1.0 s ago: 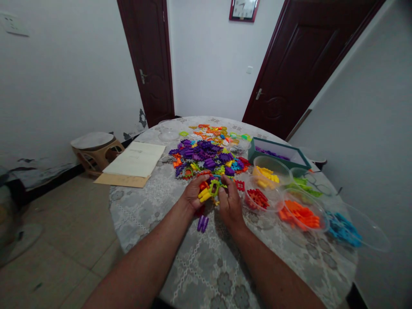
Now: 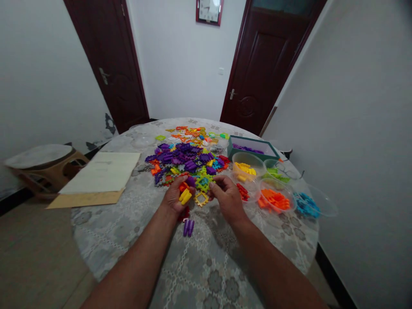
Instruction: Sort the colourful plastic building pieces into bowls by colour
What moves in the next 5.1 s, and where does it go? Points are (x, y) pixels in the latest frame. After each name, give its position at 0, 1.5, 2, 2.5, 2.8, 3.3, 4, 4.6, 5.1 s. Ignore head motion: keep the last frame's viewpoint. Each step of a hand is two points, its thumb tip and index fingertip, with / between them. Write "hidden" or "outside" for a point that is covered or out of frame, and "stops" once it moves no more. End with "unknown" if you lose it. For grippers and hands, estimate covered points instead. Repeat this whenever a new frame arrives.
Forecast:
yellow ridged building piece: (185, 197) (190, 196) (214, 181) (239, 170) hidden hidden hidden hidden hidden
orange ridged building piece: (183, 188) (188, 189) (190, 192) (196, 199) (201, 205) (201, 208) (191, 196) (194, 197) (191, 193)
purple ridged building piece: (191, 181) (195, 182) (197, 185) (204, 195) (206, 199) (208, 207) (200, 194) (202, 196) (198, 192)
grey gear piece: hidden hidden hidden hidden hidden (218, 178) (218, 146) hidden hidden
thin orange building piece: hidden hidden hidden hidden hidden hidden hidden (203, 185) (241, 175)
left hand: (188, 177)/(186, 175) (192, 178)/(188, 176) (195, 179)/(191, 177) (206, 189)/(205, 184) (211, 199)/(213, 193) (211, 201)/(215, 194) (198, 183)/(201, 181) (202, 182)/(206, 184) (200, 182)/(205, 181)
right hand: (210, 183)/(213, 182) (191, 210)/(183, 203) (218, 189)/(215, 184) (239, 172)/(233, 164) (205, 190)/(201, 182) (217, 179)/(216, 183) (224, 146)/(219, 145) (207, 182)/(204, 182) (251, 187)/(245, 180)

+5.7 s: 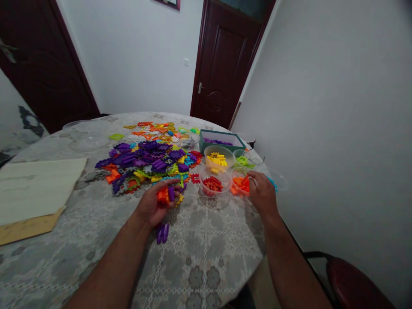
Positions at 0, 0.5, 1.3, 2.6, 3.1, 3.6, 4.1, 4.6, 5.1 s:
orange ridged building piece: (163, 197) (166, 196) (170, 196) (163, 197) (167, 199) (173, 203) (176, 191) (179, 195) (209, 167)
purple ridged building piece: (171, 194) (173, 194) hidden (180, 187) (182, 190) (187, 196) (216, 135) hidden hidden
left hand: (172, 183)/(178, 181) (171, 183)/(179, 181) (171, 187)/(177, 182) (172, 186)/(180, 177) (173, 188)/(183, 178) (182, 187)/(184, 186) (176, 192)/(177, 179) (188, 200)/(186, 177) (180, 188)/(179, 179)
right hand: (252, 179)/(246, 174) (211, 195)/(204, 188) (183, 190)/(180, 186) (247, 168)/(242, 165) (192, 189)/(187, 178) (191, 197)/(184, 192) (220, 135)/(220, 128) (182, 199)/(174, 195) (213, 166)/(208, 163)

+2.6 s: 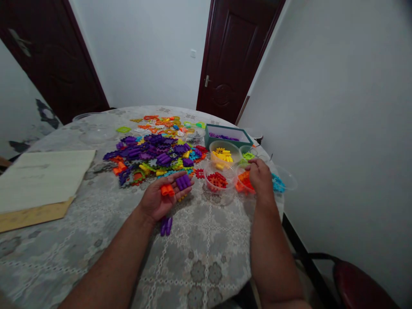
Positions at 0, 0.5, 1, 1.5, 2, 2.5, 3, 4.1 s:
orange ridged building piece: (167, 191) (171, 193) (177, 196) (180, 185) (183, 189) (213, 162) (223, 156) (223, 156)
purple ridged building piece: (183, 182) (186, 185) (191, 191) (221, 129) hidden hidden hidden hidden
handful of mixed building pieces: hidden hidden hidden hidden hidden hidden (168, 178) (167, 190)
left hand: (175, 180)/(184, 172) (177, 182)/(186, 173) (186, 182)/(188, 181) (179, 186)/(180, 173) (191, 195)/(190, 172) (183, 182)/(183, 174) (150, 169)/(151, 167) (174, 200)/(168, 175)
right hand: (254, 165)/(248, 161) (196, 184)/(190, 173) (194, 192)/(188, 187) (226, 130)/(226, 122) (185, 194)/(177, 190) (217, 161)/(213, 158) (180, 190)/(175, 174) (179, 197)/(167, 185)

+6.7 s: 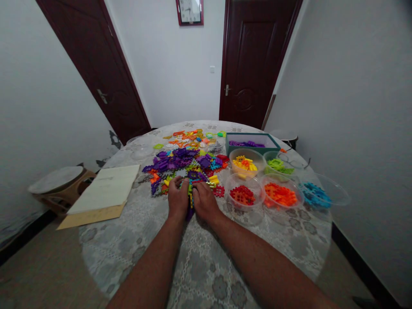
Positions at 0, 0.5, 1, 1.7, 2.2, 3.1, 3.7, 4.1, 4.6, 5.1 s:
yellow toothed ring piece: hidden hidden (188, 206) (174, 202) (173, 202) hidden hidden hidden hidden hidden
lime green gear piece: hidden hidden hidden hidden (188, 189) (234, 164) (270, 163) hidden hidden hidden
handful of mixed building pieces: (191, 195) (195, 192) (190, 186) (180, 185) (181, 187) (183, 188) stops
left hand: (186, 178)/(183, 177) (195, 179)/(193, 177) (185, 177)/(185, 177) (175, 177)/(174, 175) (177, 178)/(175, 174) (185, 179)/(183, 172) stops
right hand: (195, 189)/(189, 188) (203, 184)/(197, 181) (200, 172)/(198, 168) (188, 156)/(187, 152) (198, 191)/(197, 181) (237, 174)/(244, 152) (256, 182)/(255, 171) (232, 198)/(230, 196) (241, 197)/(237, 193) (257, 194)/(250, 188)

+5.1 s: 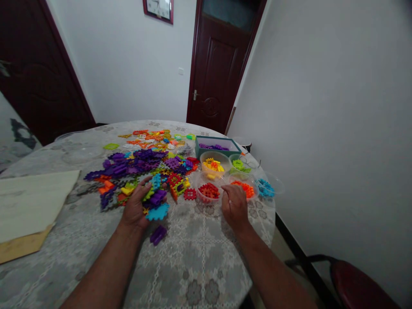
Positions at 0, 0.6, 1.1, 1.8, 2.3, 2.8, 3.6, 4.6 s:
light blue gear piece: (158, 212) (159, 216) (161, 222) (162, 220) (163, 221) (159, 220) (271, 178) hidden
light blue gear piece: (156, 181) (159, 183) (163, 186) (192, 176) (264, 182) hidden hidden hidden
purple ridged building piece: (157, 198) (159, 201) (161, 206) (163, 205) (163, 206) (162, 203) stops
handful of mixed building pieces: (152, 196) (153, 199) (156, 202) (159, 199) (159, 201) (156, 200) stops
left hand: (155, 185)/(153, 177) (156, 186)/(154, 178) (160, 188)/(162, 179) (162, 189)/(164, 179) (161, 189)/(164, 180) (158, 188)/(160, 180) stops
right hand: (226, 193)/(220, 189) (222, 197)/(214, 192) (170, 188)/(161, 177) (195, 182)/(194, 174) (266, 179)/(269, 173) (172, 234)/(157, 235) (275, 180)/(276, 173) (173, 231)/(155, 227)

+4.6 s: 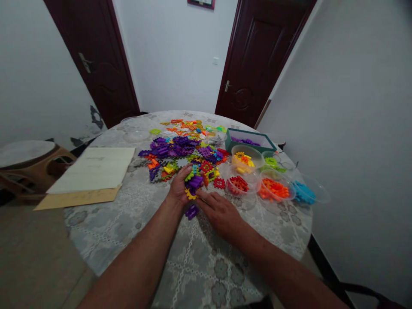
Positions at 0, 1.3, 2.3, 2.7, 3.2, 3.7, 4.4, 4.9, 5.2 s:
orange ridged building piece: (245, 159) (245, 159) (251, 152) (273, 176) hidden hidden hidden hidden hidden
yellow toothed ring piece: (191, 194) hidden (241, 154) (241, 154) (241, 154) hidden hidden hidden hidden
purple ridged building piece: (196, 183) (193, 182) (196, 182) (196, 181) (197, 182) (194, 186) (210, 186) hidden hidden
left hand: (194, 168)/(193, 164) (192, 167)/(191, 163) (194, 168)/(193, 163) (196, 168)/(194, 163) (196, 169)/(195, 164) (195, 170)/(193, 165) (195, 169)/(196, 167) (198, 172)/(201, 166) (199, 172)/(203, 164)
right hand: (205, 209)/(192, 202) (212, 193)/(205, 191) (250, 155)/(249, 151) (272, 175)/(269, 172) (237, 195)/(230, 189) (200, 190)/(191, 183) (214, 183)/(209, 183) unknown

